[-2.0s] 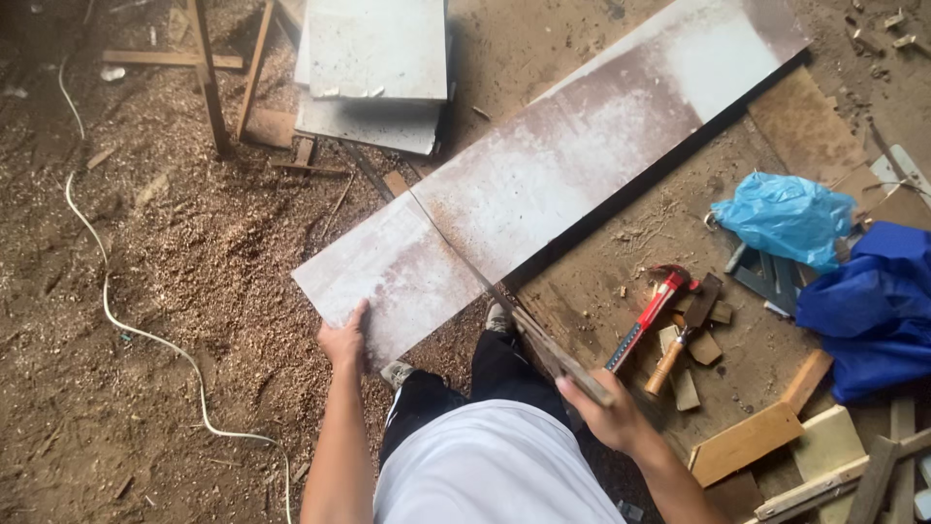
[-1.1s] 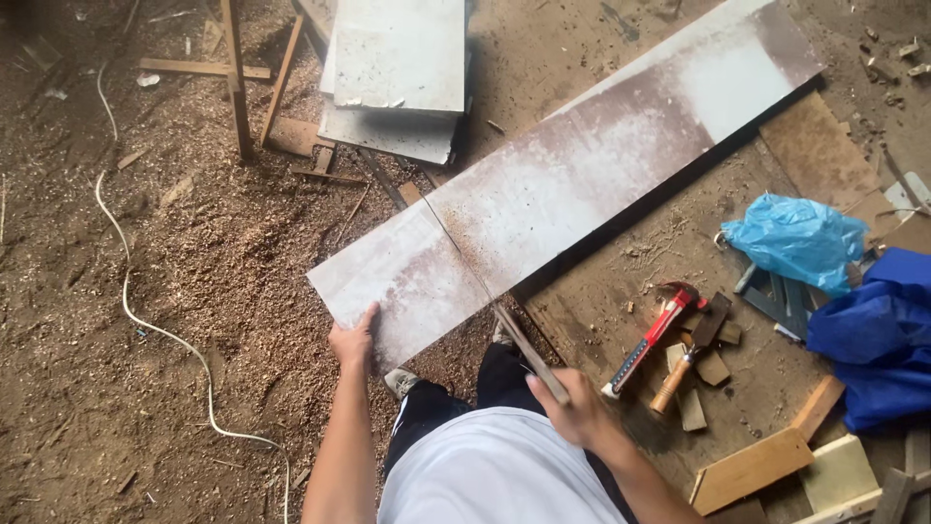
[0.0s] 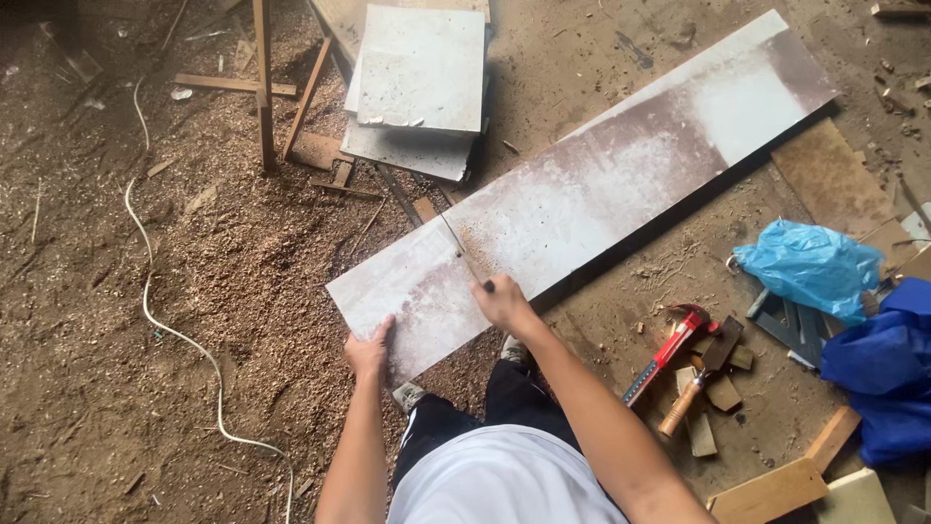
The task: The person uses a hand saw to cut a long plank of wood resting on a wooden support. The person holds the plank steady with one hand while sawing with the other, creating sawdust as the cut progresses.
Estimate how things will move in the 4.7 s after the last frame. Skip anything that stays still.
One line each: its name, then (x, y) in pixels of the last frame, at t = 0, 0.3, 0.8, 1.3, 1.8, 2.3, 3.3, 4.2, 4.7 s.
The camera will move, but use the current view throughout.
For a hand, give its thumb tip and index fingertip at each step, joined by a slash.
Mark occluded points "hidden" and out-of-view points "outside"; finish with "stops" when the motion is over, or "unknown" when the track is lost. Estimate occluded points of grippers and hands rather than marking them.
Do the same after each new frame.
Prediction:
hand saw with wooden handle: (468, 258) (505, 327) (469, 264) (494, 305) (482, 287) (478, 307) (469, 260) (486, 281) (461, 232)
left hand: (393, 317)/(373, 322) (390, 319)/(371, 321) (392, 317)/(373, 322) (393, 319)/(372, 325) (391, 320)/(374, 320) (384, 306)/(365, 309) stops
right hand: (475, 284)/(468, 285) (531, 398)/(549, 414) (470, 290)/(485, 310) (505, 353)/(523, 378) (484, 325)/(498, 344) (491, 367)/(509, 393) (472, 281)/(482, 309) (504, 327)/(512, 345) (461, 248)/(475, 273)

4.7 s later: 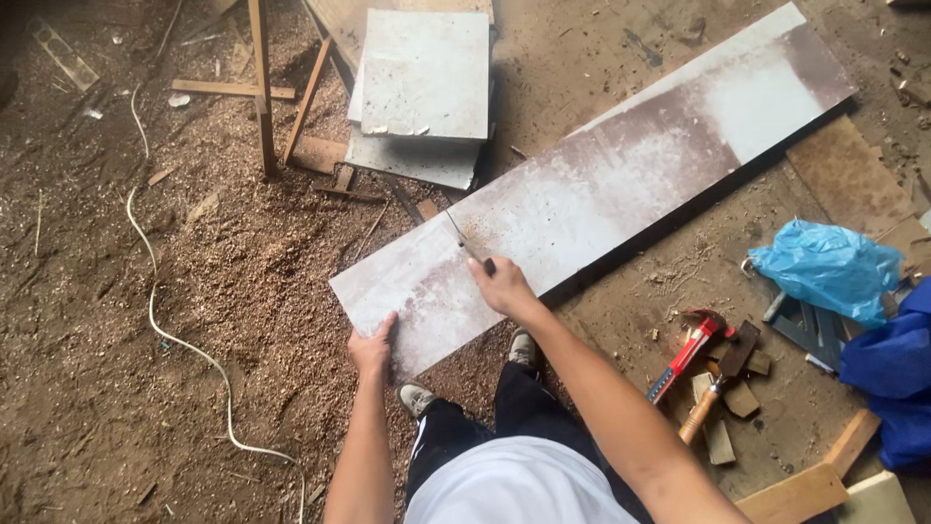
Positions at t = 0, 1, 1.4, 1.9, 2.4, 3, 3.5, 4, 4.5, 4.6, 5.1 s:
hand saw with wooden handle: (470, 246) (485, 286) (496, 293) (506, 308) (469, 254) (496, 296) (517, 323) (480, 263) (532, 343) (509, 316) (516, 328)
right hand: (470, 263)/(485, 287) (487, 314)/(492, 322) (505, 322)/(509, 342) (530, 358)/(534, 364) (469, 271)/(482, 293) (511, 332)/(517, 350) (541, 376)/(546, 394) (482, 282)/(497, 307) (562, 402)/(567, 418) (526, 357)/(532, 375) (542, 390)/(540, 393)

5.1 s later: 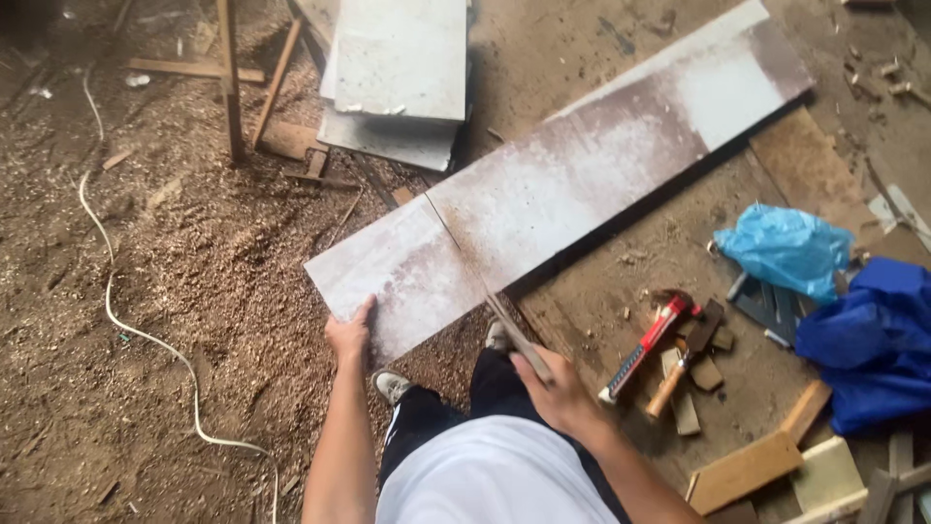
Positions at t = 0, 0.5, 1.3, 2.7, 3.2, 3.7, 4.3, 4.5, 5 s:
hand saw with wooden handle: (493, 301) (465, 265) (467, 256) (480, 270) (519, 319) (462, 254) (470, 265) (467, 251) (504, 294)
right hand: (519, 361)/(517, 365) (470, 284)/(466, 264) (472, 277)/(477, 291) (489, 301)/(497, 324) (560, 386)/(568, 405) (469, 273)/(473, 268) (482, 298)/(488, 321) (480, 276)/(481, 289) (539, 346)/(539, 356)

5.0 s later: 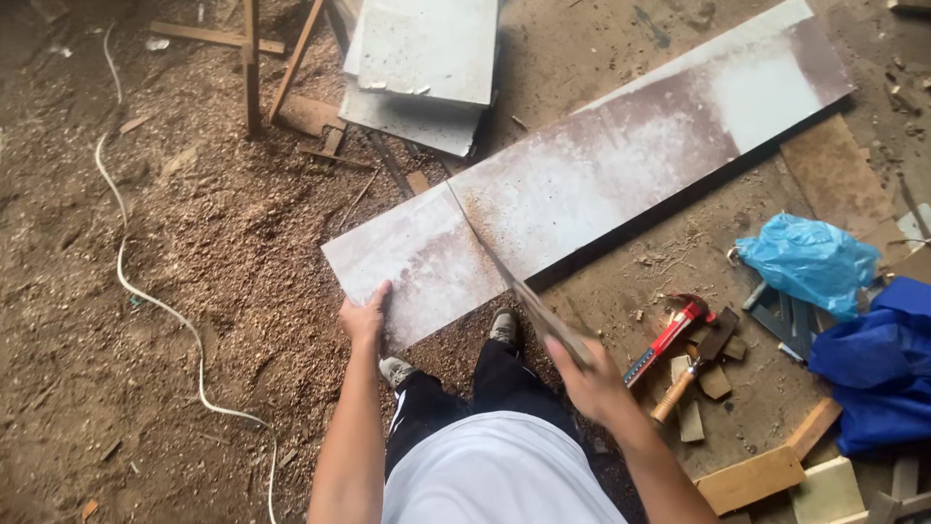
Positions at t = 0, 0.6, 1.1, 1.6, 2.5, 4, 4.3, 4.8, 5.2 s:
hand saw with wooden handle: (519, 287) (544, 328) (500, 272) (529, 297) (529, 293) (529, 315) (503, 268) (535, 322) (515, 279)
right hand: (551, 342)/(551, 353) (579, 401)/(587, 415) (509, 295)/(519, 317) (555, 357)/(562, 375) (561, 356)/(564, 370) (554, 376)/(562, 395) (516, 301)/(517, 321) (555, 384)/(565, 405) (537, 319)/(541, 345)

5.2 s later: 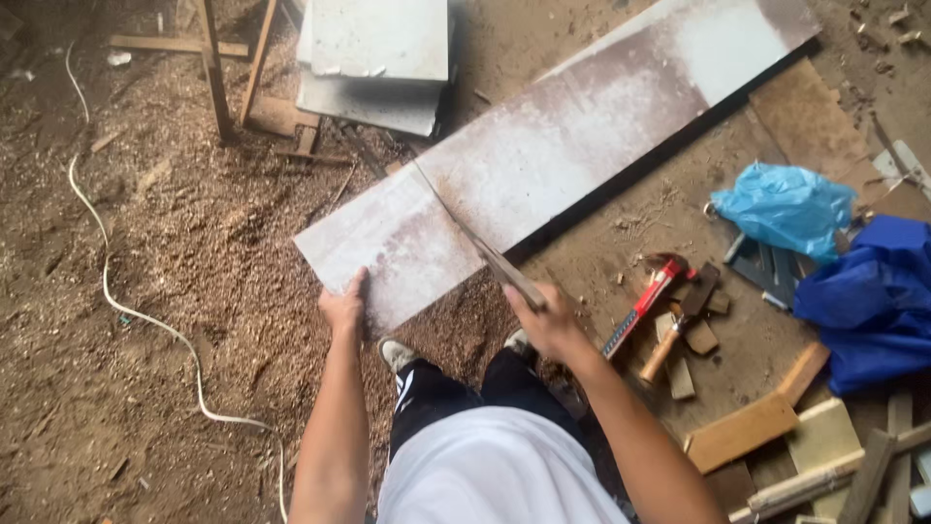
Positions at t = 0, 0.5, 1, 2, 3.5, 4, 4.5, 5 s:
hand saw with wooden handle: (484, 250) (499, 286) (465, 222) (465, 232) (496, 249) (485, 269) (464, 251) (502, 291)
left hand: (362, 270)/(344, 272) (365, 274)/(349, 278) (371, 277)/(348, 283) (371, 275)/(352, 281) (369, 275)/(350, 281) (369, 293)/(352, 297) stops
right hand: (509, 288)/(516, 314) (534, 351)/(543, 372) (482, 250)/(484, 237) (472, 258)/(481, 282) (522, 279)/(528, 303) (498, 306)/(515, 331) (477, 274)/(480, 283) (539, 351)/(546, 369)

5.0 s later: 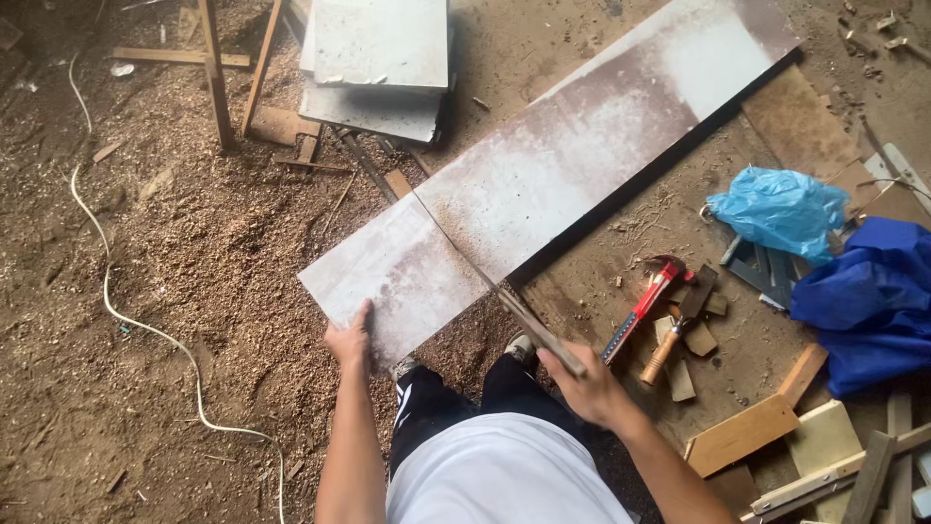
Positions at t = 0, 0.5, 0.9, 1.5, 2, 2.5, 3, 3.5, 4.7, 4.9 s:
hand saw with wooden handle: (502, 293) (466, 244) (501, 295) (512, 314) (458, 249) (501, 308) (464, 255) (496, 276) (472, 264) (504, 310)
right hand: (539, 351)/(547, 369) (477, 275)/(491, 299) (538, 349)/(547, 369) (544, 369)/(562, 396) (463, 271)/(458, 251) (537, 366)/(554, 393) (476, 282)/(487, 307) (531, 321)/(534, 340) (480, 285)/(494, 311) (535, 369)/(550, 392)

